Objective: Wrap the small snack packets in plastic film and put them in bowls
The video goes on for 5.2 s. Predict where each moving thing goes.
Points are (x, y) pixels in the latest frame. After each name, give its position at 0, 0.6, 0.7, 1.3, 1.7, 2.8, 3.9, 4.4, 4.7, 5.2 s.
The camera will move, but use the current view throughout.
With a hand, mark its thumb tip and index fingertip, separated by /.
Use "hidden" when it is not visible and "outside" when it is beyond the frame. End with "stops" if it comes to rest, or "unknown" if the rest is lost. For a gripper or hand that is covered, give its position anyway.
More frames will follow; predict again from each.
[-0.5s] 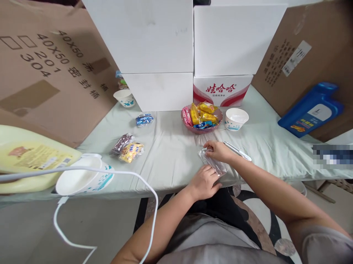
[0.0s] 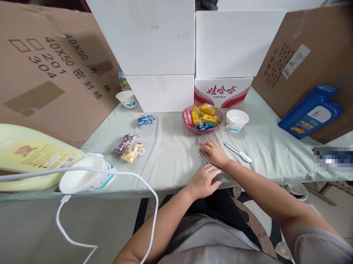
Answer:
clear plastic film sheet: (210, 162) (212, 159) (214, 160) (213, 163) (214, 165) (209, 154) hidden hidden hidden hidden
bunch of yellow snack packets: (132, 152) (132, 152) (132, 152) (132, 152) (132, 152) (132, 152) (132, 152) (132, 152) (132, 152) (158, 141)
clear plastic film sheet: (133, 150) (133, 150) (133, 150) (133, 150) (133, 150) (133, 150) (133, 150) (133, 150) (133, 150) (159, 140)
left hand: (221, 183)/(224, 172) (209, 168)/(210, 160) (211, 165)/(215, 163) (208, 156)/(213, 155) (211, 163)/(214, 154) (209, 156)/(210, 147) (206, 155)/(209, 153) (207, 154)/(208, 153) (186, 147)/(187, 143) (160, 145)/(156, 137)
right hand: (203, 151)/(200, 151) (213, 145)/(211, 144) (211, 145)/(210, 145) (215, 182)/(210, 173) (219, 182)/(214, 179) (212, 151)/(213, 152) (225, 112)/(228, 109) (234, 143)/(235, 142) (234, 154)/(233, 150) (234, 153)/(232, 150)

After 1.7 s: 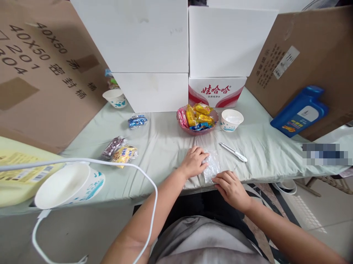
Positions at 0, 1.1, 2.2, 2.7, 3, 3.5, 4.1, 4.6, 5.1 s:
clear plastic film sheet: (211, 166) (205, 155) hidden hidden hidden hidden hidden hidden hidden
bunch of yellow snack packets: (124, 155) (124, 155) (124, 155) (124, 155) (124, 155) (151, 144) (198, 151) (201, 150) (201, 153)
clear plastic film sheet: (125, 153) (125, 153) (125, 153) (125, 153) (125, 153) (152, 143) (199, 150) stops
silver utility knife: (234, 152) (234, 152) (234, 152) (234, 152) (229, 151) (229, 151) (226, 149) (224, 150) (234, 156)
left hand: (208, 164)/(210, 155) (205, 158)/(206, 148) (203, 157)/(205, 154) (203, 155)/(204, 154) (181, 149)/(183, 145) (154, 148)/(150, 140) (192, 140)/(194, 140) (199, 158)/(201, 142) (197, 156)/(199, 144)
right hand: (216, 184)/(211, 181) (208, 152)/(209, 153) (220, 112)/(223, 109) (230, 143)/(230, 142) (230, 154)/(228, 150) (230, 154)/(228, 150) (232, 153)/(228, 149) (229, 154)/(225, 151) (206, 150)/(208, 149)

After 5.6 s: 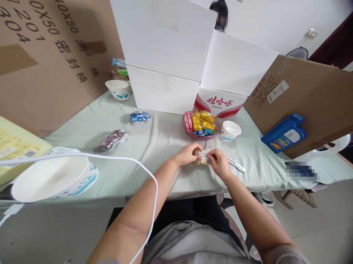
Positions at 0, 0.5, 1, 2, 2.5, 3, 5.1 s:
bunch of yellow snack packets: (202, 158) (208, 160) (208, 162) (200, 158) (203, 162) (201, 162) (223, 181)
clear plastic film sheet: (202, 157) (208, 159) (208, 159) (201, 155) (194, 160) (191, 158) (198, 161)
left hand: (200, 159)/(201, 152) (207, 159)/(208, 154) (205, 155)/(204, 151) (198, 151)/(199, 150) (195, 144)/(193, 146) (195, 141)/(190, 143) (184, 143)/(185, 144)
right hand: (207, 156)/(207, 157) (215, 164)/(217, 163) (218, 164)/(216, 159) (209, 163)/(206, 157) (205, 169)/(206, 159) (207, 167)/(206, 165) (223, 184)/(216, 175)

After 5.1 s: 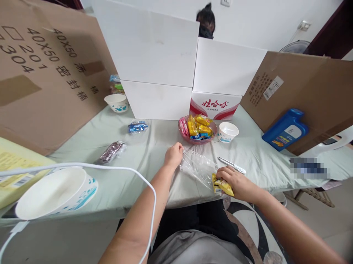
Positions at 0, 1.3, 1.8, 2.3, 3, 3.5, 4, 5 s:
bunch of yellow snack packets: (222, 186) (252, 142) (205, 124) stops
clear plastic film sheet: (197, 166) (199, 158) (199, 159) (196, 164) (192, 169) (195, 172) (194, 180) (197, 180)
left hand: (182, 148)/(183, 150) (183, 150)/(184, 150) (183, 150)/(184, 151) (185, 150)/(186, 151) (180, 155)/(175, 148) (194, 179)/(194, 173) (193, 189)/(194, 172) (180, 212)/(180, 213)
right hand: (223, 189)/(215, 180) (244, 145)/(249, 135) (200, 126)/(206, 120) (205, 173)/(202, 168) (197, 180)/(201, 162) (201, 178)/(209, 161) (195, 172)/(196, 158) (204, 167)/(205, 154)

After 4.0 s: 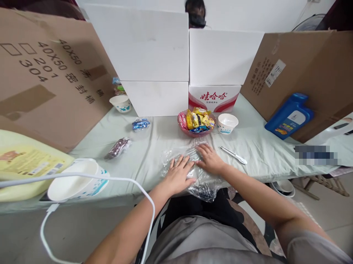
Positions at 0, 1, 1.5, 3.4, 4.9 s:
left hand: (193, 179)/(194, 163) (180, 197)/(180, 198) (186, 160)/(190, 155) (178, 178)/(178, 168) (172, 161)/(170, 163)
right hand: (195, 163)/(195, 150) (204, 158)/(205, 146) (185, 207)/(183, 186) (225, 159)/(222, 164) (226, 161)/(223, 164)

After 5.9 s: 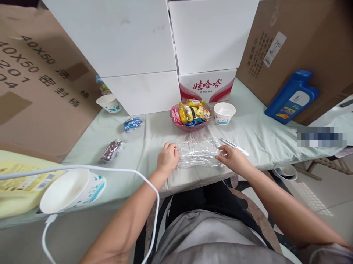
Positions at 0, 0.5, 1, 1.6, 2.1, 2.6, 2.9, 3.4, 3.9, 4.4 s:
clear plastic film sheet: (199, 153) (199, 151) (198, 152) (199, 152) (192, 149) (190, 147) (192, 147) (195, 148) (198, 148) (202, 147)
left hand: (175, 151)/(178, 149) (176, 151)/(177, 145) (176, 152)/(178, 144) (177, 152)/(178, 144) (171, 150)/(171, 142) (170, 146)/(168, 142) (170, 144)/(175, 139) (198, 159)/(199, 146) stops
right hand: (217, 156)/(219, 151) (217, 138)/(215, 137) (213, 148)/(212, 146) (216, 140)/(213, 140) (210, 137)/(211, 137) (210, 138)/(211, 138) (209, 138)/(211, 138) (209, 138)/(210, 138) (211, 146)/(211, 142) (222, 151)/(222, 148)

